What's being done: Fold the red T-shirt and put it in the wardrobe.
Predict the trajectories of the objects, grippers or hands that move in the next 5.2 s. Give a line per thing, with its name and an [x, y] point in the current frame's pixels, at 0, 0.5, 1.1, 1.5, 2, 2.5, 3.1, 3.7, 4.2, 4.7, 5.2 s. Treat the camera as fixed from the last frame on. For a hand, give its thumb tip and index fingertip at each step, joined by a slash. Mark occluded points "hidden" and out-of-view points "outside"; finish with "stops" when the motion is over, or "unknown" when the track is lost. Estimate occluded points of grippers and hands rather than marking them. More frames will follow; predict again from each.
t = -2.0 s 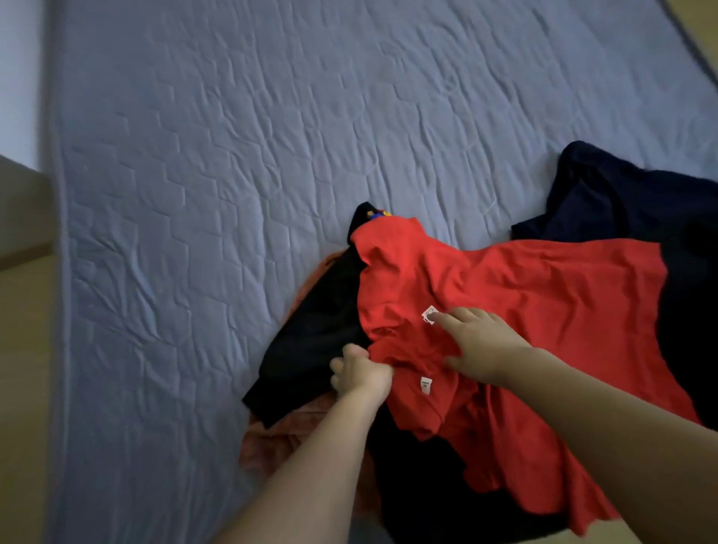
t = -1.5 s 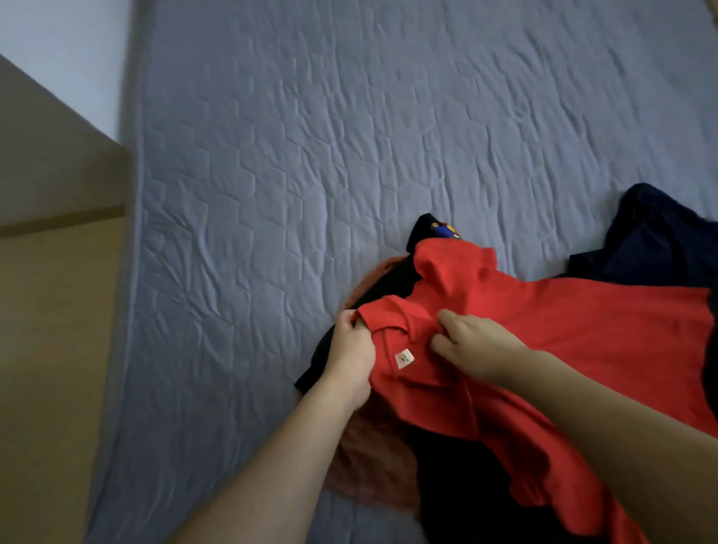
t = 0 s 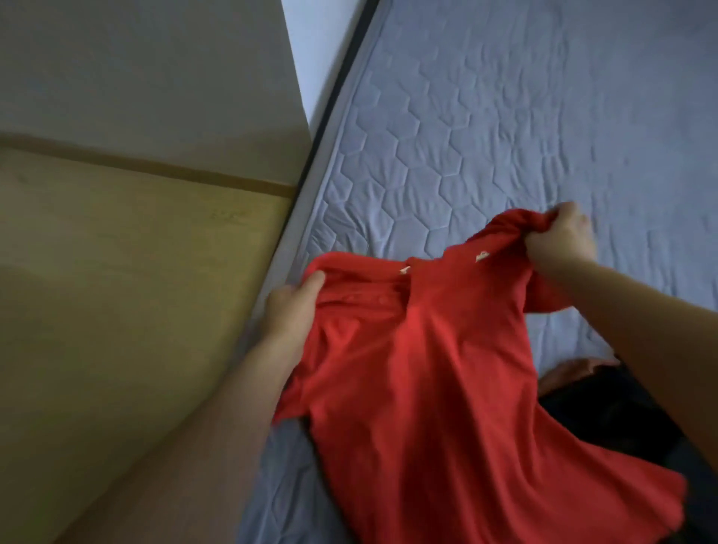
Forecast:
red polo T-shirt: [432, 393] [447, 405] [517, 462] [473, 459] [435, 444] [477, 433] [467, 439] [435, 396] [450, 408] [451, 395] [438, 392]
left hand: [322, 272]/[320, 293] [332, 387]/[321, 388] outside [338, 377]/[337, 380] [317, 352]/[306, 312] [378, 356]/[377, 322] [369, 319]/[367, 281] [345, 274]/[345, 263] [359, 318]/[327, 320] [355, 312]/[357, 281] [356, 288]/[357, 288]
right hand: [534, 238]/[546, 222] [507, 415]/[553, 404] outside/[697, 526] [466, 403]/[477, 379] [468, 359]/[492, 349] [559, 337]/[559, 335] [504, 350]/[514, 324] [468, 272]/[462, 256] [466, 304]/[487, 301] [473, 285]/[487, 255] [445, 283]/[444, 275]

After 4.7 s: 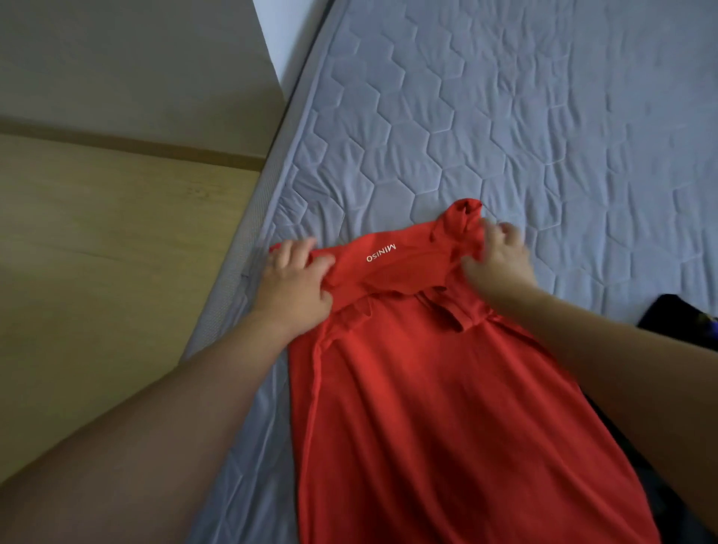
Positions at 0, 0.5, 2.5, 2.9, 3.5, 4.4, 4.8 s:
red polo T-shirt: [432, 387] [420, 382] [388, 287] [379, 361] [407, 378] [329, 437] [408, 377]
left hand: [324, 290]/[328, 254] [327, 262]/[328, 262] [304, 300]/[301, 312] [232, 443]/[214, 433] [378, 528]/[381, 504] [195, 426]/[191, 448] [361, 303]/[365, 297]
right hand: [465, 256]/[482, 221] [431, 254]/[430, 244] [458, 308]/[469, 324] [514, 362]/[510, 360] [579, 370]/[598, 372] outside [501, 421]/[464, 433]

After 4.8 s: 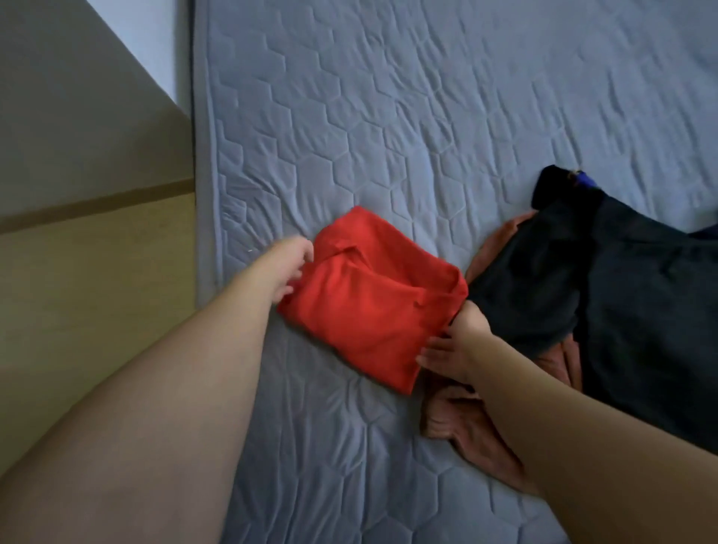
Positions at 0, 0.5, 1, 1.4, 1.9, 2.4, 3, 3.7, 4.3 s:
red polo T-shirt: [372, 301] [378, 300] [377, 302] [383, 305] [377, 307] [368, 308] [374, 307] [367, 305] [358, 306]
left hand: [315, 260]/[318, 255] [340, 269]/[333, 274] [356, 249]/[339, 249] [340, 271]/[335, 265] [351, 250]/[349, 256] [340, 276]/[331, 260] [338, 308]/[311, 268] [336, 262]/[320, 249] [343, 289]/[346, 291]
right hand: [448, 303]/[428, 324] [425, 303]/[428, 302] [412, 311]/[431, 299] [411, 317]/[407, 312] [407, 296]/[420, 294] [407, 310]/[423, 300] [415, 317]/[421, 307] [416, 302]/[415, 298] [380, 303]/[384, 307]

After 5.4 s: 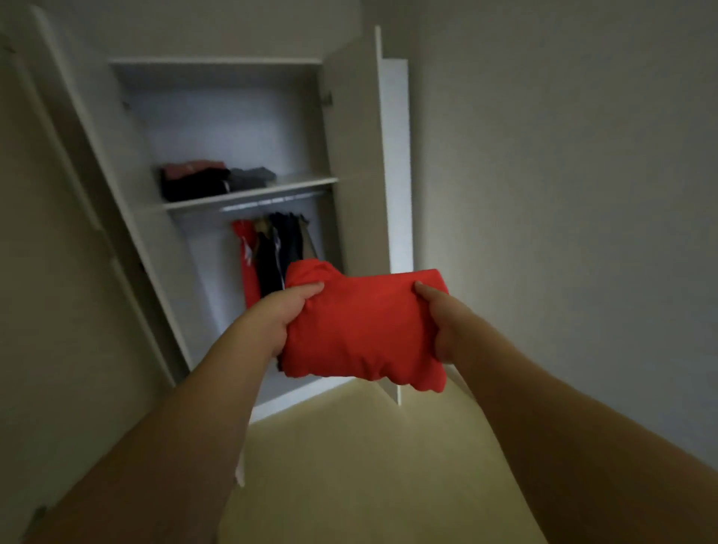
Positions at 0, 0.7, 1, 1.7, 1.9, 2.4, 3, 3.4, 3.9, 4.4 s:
red polo T-shirt: [365, 325] [253, 193] [230, 179] [228, 151] [236, 141] [248, 168] [253, 158] [241, 158] [241, 158] hidden
left hand: [331, 285]/[331, 301] [228, 180]/[228, 192] [207, 164]/[199, 177] [204, 138]/[200, 147] [214, 131]/[213, 137] [242, 166]/[236, 166] [249, 157]/[243, 150] [285, 159]/[282, 148] [344, 182]/[347, 165] [420, 211]/[428, 193]
right hand: [407, 279]/[404, 302] [275, 170]/[272, 183] [250, 159]/[246, 170] [244, 139]/[240, 143] [251, 133]/[248, 135] [257, 167]/[265, 167] [267, 159]/[271, 154] [297, 164]/[303, 155] [350, 183]/[359, 172] [438, 222]/[454, 210]

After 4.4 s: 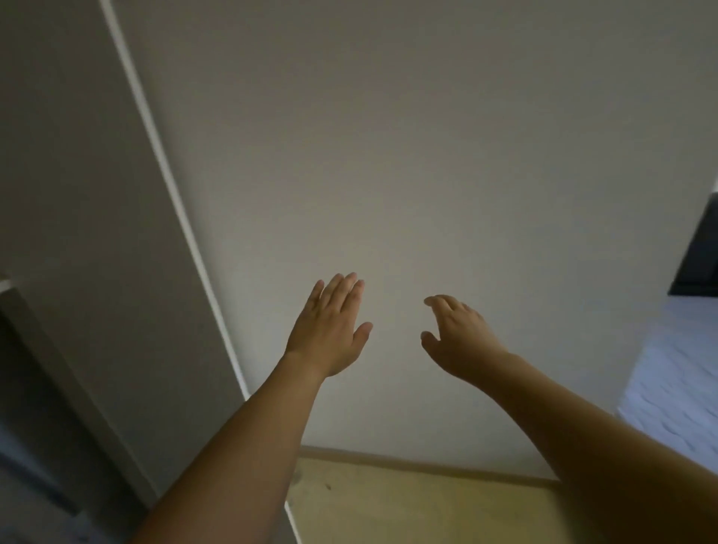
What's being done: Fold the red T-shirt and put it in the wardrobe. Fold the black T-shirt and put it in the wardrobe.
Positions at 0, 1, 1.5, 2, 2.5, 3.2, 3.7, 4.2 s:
left hand: [369, 316]/[358, 275] outside outside outside outside outside outside outside
right hand: [422, 327]/[425, 294] outside outside outside outside outside outside outside

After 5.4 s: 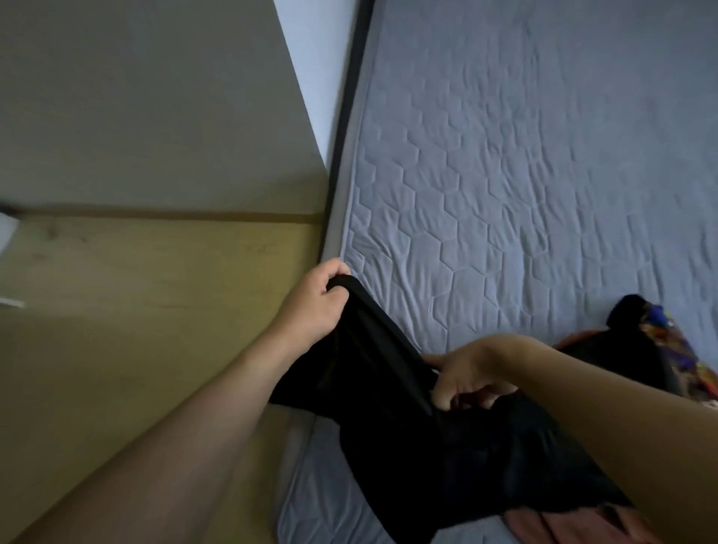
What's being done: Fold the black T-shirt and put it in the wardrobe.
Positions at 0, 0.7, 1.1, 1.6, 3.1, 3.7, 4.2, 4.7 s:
black long-sleeved shirt with colorful print: [460, 437] hidden hidden hidden hidden [440, 339] [345, 322] [340, 333]

